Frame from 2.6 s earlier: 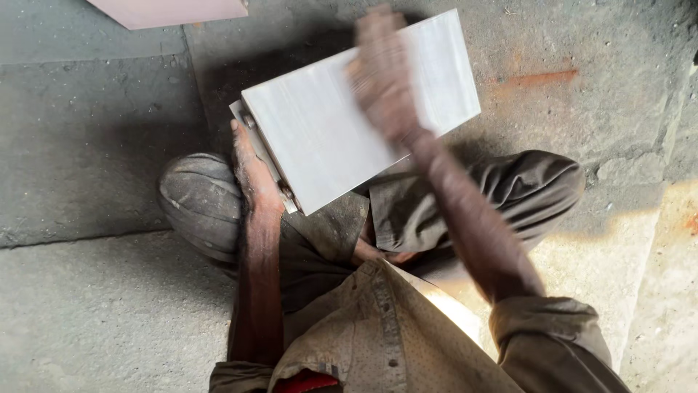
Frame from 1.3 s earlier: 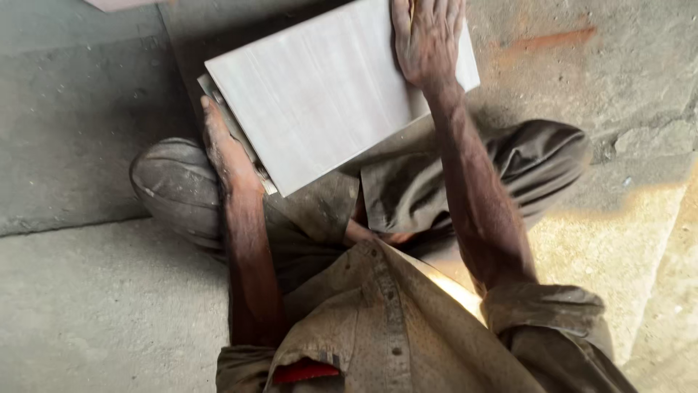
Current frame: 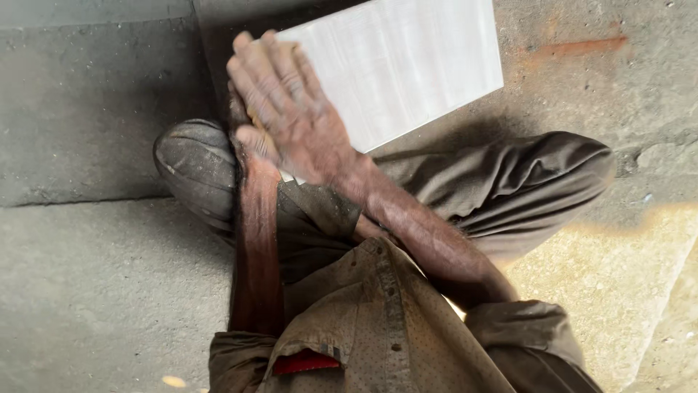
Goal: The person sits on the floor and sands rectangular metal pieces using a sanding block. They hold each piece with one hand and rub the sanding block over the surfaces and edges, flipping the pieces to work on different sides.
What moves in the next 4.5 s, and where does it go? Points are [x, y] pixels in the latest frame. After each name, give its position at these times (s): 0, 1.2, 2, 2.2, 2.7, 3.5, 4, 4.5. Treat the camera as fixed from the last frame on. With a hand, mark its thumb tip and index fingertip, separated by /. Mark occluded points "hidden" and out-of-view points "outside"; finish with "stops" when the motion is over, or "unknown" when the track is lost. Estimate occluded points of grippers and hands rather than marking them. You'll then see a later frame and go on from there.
white rectangular metal piece: [376, 74] [370, 65] [362, 77] [383, 78] [398, 71] [400, 58] [414, 56] [413, 63]
sanding block: [273, 98] hidden [475, 13] [276, 83] [271, 87] [305, 137] [330, 175] [312, 115]
left hand: [231, 83]/[254, 73] [231, 76]/[249, 66] [234, 89]/[253, 79] [240, 89]/[265, 79] [250, 91]/[275, 82] [258, 85]/[272, 70] [280, 74]/[305, 62] [282, 75]/[320, 61]
right hand: [278, 101]/[285, 43] [377, 71]/[413, 27] outside [284, 88]/[287, 29] [288, 103]/[286, 45] [389, 129]/[416, 81] [299, 187]/[299, 112] [288, 143]/[298, 71]

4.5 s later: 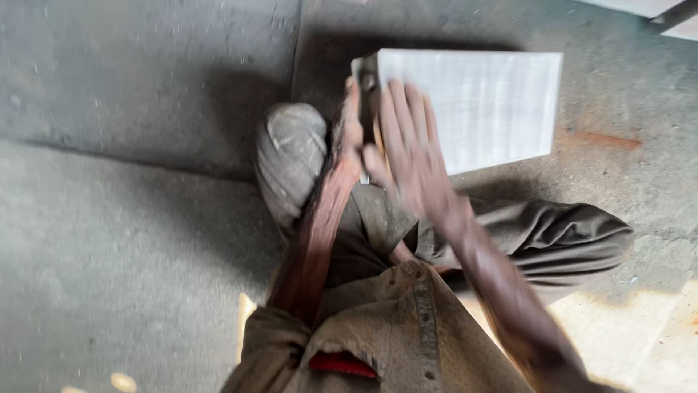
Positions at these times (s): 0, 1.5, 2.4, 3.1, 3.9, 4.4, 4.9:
white rectangular metal piece: [467, 111] [449, 121] [412, 120] [399, 121] [435, 117] [429, 116] [437, 110]
sanding block: [395, 131] [471, 170] [490, 81] [486, 146] [360, 84] hidden hidden
left hand: [349, 90]/[381, 88] [329, 95]/[345, 97] [296, 92]/[303, 85] [286, 98]/[285, 96] [302, 93]/[311, 91] [311, 89]/[322, 82] [318, 88]/[321, 86]
right hand: [368, 150]/[390, 91] [444, 147]/[484, 117] [473, 80]/[503, 64] [473, 122]/[509, 113] [364, 109]/[376, 63] [428, 145]/[450, 114] [472, 106]/[498, 76]

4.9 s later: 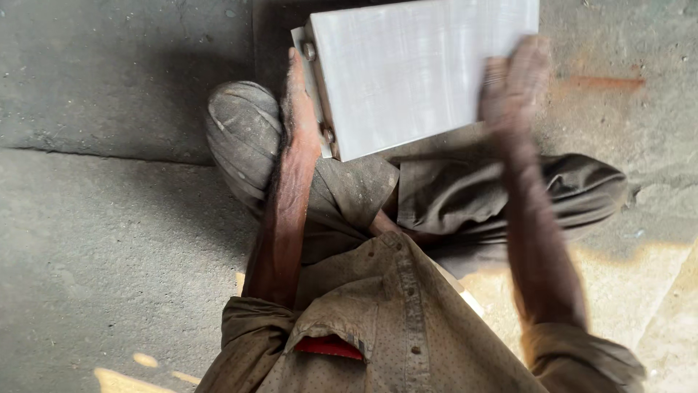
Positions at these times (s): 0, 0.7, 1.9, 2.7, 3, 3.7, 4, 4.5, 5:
white rectangular metal piece: [423, 71] [436, 75] [456, 56] [418, 91] [437, 79] [413, 87] [412, 89] [407, 85] [406, 81]
sanding block: hidden [302, 51] [365, 120] [338, 76] [329, 62] [518, 26] [491, 30] [478, 29] [488, 24]
left hand: [290, 60]/[300, 58] [278, 66]/[297, 51] [325, 51]/[345, 38] [294, 72]/[312, 71] [302, 76]/[323, 69] [298, 71]/[316, 66] [289, 70]/[307, 67] [283, 68]/[300, 61] [281, 64]/[298, 58]
right hand: [458, 62]/[484, 25] [329, 60]/[340, 4] [334, 153]/[334, 88] [447, 28]/outside [347, 82]/[353, 34] [493, 11]/outside [472, 17]/outside [469, 11]/outside [468, 0]/outside

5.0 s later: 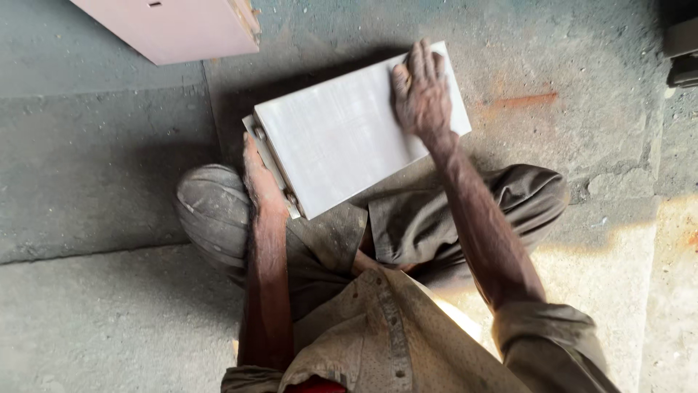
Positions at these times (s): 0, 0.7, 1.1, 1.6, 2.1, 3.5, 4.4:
white rectangular metal piece: [360, 129] [357, 128] [357, 119] [359, 111] [340, 114] [389, 85] [395, 74]
sanding block: [418, 70] [437, 72] [356, 177] [336, 188] [456, 119] [366, 152] [382, 186]
left hand: [244, 137]/[260, 127] [241, 137]/[255, 131] [239, 136]/[252, 126] [241, 126]/[259, 116] [226, 128]/[239, 116] [265, 99]/[282, 89] [289, 86]/[300, 75]
right hand: [396, 56]/[423, 31] [425, 58]/[451, 46] [397, 153]/[423, 123] [336, 195]/[363, 154] [442, 105]/[456, 114] [372, 178]/[361, 149] [397, 205]/[361, 200]

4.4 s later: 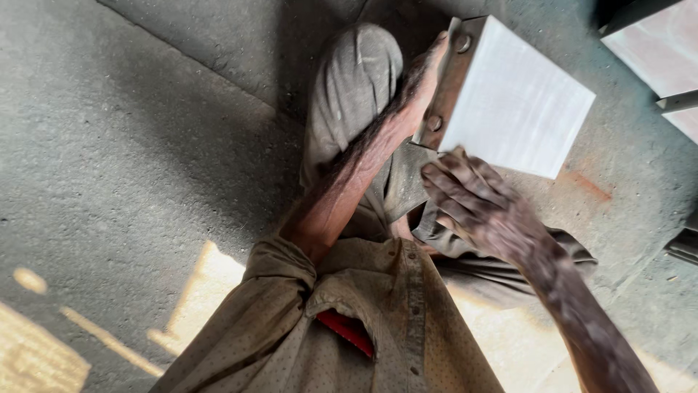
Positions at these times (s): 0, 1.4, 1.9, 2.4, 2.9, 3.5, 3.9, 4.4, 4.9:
white rectangular metal piece: [513, 100] outside outside outside stops
pink-streaked rectangular metal piece: [654, 49] [654, 49] [654, 49] [654, 49] [654, 49] [654, 49] outside outside [563, 118]
sanding block: [456, 180] [534, 213] [529, 213] [529, 217] [543, 184] [577, 212] [544, 195] [543, 186] [589, 227]
left hand: [436, 38]/[435, 37] outside unknown
right hand: [453, 204]/[430, 179] [536, 220]/[554, 206] [552, 230]/[552, 206] [553, 231]/[546, 210] [567, 186]/[549, 174] [578, 220]/[590, 208] [540, 203]/[564, 195] [541, 195]/[563, 187] [580, 237]/[597, 226]

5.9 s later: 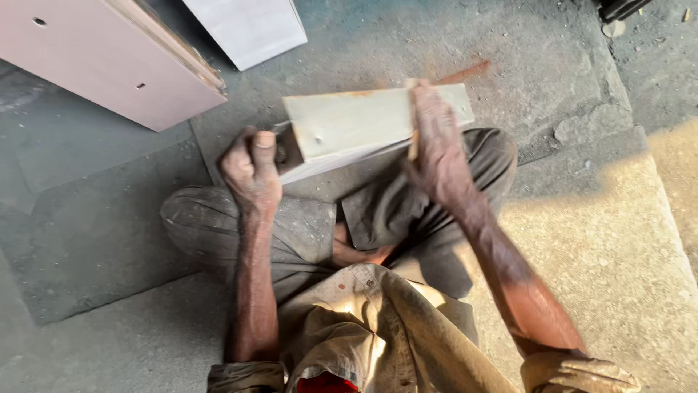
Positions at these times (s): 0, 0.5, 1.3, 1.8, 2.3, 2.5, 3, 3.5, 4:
pink-streaked rectangular metal piece: [371, 129] [354, 134] [382, 114] [365, 122] [340, 117] [359, 100] [356, 106] [359, 105] [342, 109]
sanding block: [423, 118] [454, 114] [319, 122] [388, 117] [440, 84] [322, 100] [286, 112] [299, 106] [348, 102]
left hand: [261, 134]/[273, 146] [238, 152]/[248, 164] [289, 124]/[287, 138] [271, 129]/[275, 146] [250, 117]/[266, 131] [252, 114]/[274, 133] [226, 125]/[251, 141] [237, 116]/[258, 144] [243, 118]/[263, 127]
right hand: [406, 150]/[419, 86] [422, 143]/[448, 90] [365, 175]/[368, 109] [384, 162]/[381, 96] [421, 105]/[435, 54] [325, 143]/[337, 98] [303, 170]/[312, 118] [311, 159]/[321, 103] [342, 136]/[357, 82]

